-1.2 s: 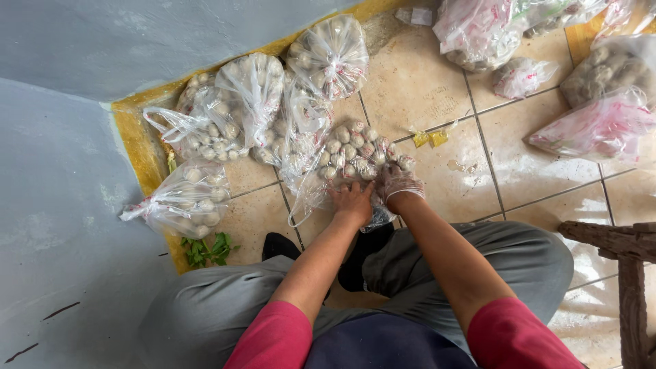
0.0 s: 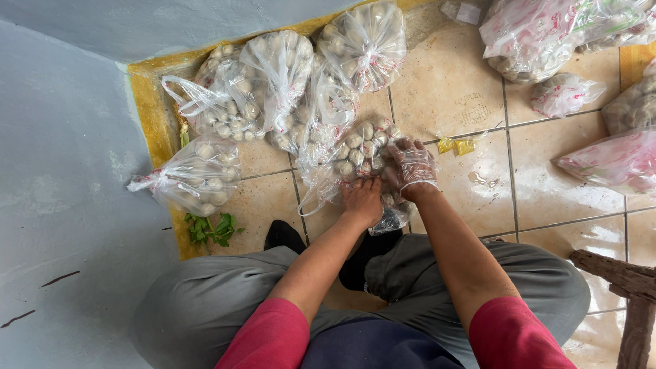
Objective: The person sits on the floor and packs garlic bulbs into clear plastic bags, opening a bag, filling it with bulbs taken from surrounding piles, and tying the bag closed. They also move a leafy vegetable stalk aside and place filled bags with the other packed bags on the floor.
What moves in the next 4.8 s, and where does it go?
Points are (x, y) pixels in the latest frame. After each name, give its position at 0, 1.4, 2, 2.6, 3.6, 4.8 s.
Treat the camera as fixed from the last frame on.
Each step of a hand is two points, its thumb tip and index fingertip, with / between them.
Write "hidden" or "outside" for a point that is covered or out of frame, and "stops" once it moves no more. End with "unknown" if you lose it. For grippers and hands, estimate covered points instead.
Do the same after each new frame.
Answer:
open clear plastic bag of bulbs: (369, 164) (367, 166) (367, 169) (366, 167) (383, 168) (382, 208)
left hand: (373, 202)/(375, 178) (374, 202)/(375, 182) (372, 201)/(376, 182) (352, 197)/(356, 189) (359, 191)/(342, 197) (350, 203)/(347, 178)
right hand: (389, 173)/(390, 147) (385, 146)/(373, 128) (372, 163)/(367, 144) (370, 165)/(370, 145) (387, 223)/(394, 213) (419, 196)/(439, 196)

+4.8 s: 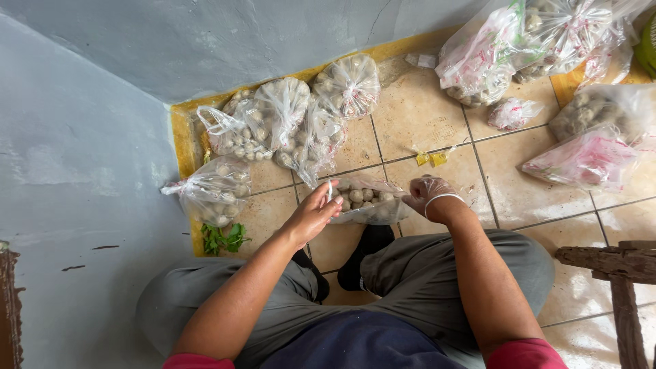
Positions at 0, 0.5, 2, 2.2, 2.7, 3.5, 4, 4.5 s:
open clear plastic bag of bulbs: (366, 198) (365, 204) hidden hidden (352, 200) (372, 211) stops
knotted clear plastic bag of bulbs: (347, 86) (347, 86) (347, 86) (347, 86) (347, 86) (349, 95) (389, 152) (370, 150)
left hand: (341, 201)/(339, 186) (353, 215)/(345, 198) (270, 368)/(267, 361) outside (230, 241)/(220, 229) (332, 222)/(325, 205) (331, 206)/(321, 205) (365, 171)/(376, 151)
right hand: (402, 200)/(420, 200) (386, 208)/(392, 198) (387, 218)/(385, 199) (391, 215)/(390, 197) (373, 204)/(373, 208) (364, 121)/(374, 118) (415, 143)/(417, 145) (380, 173)/(383, 170)

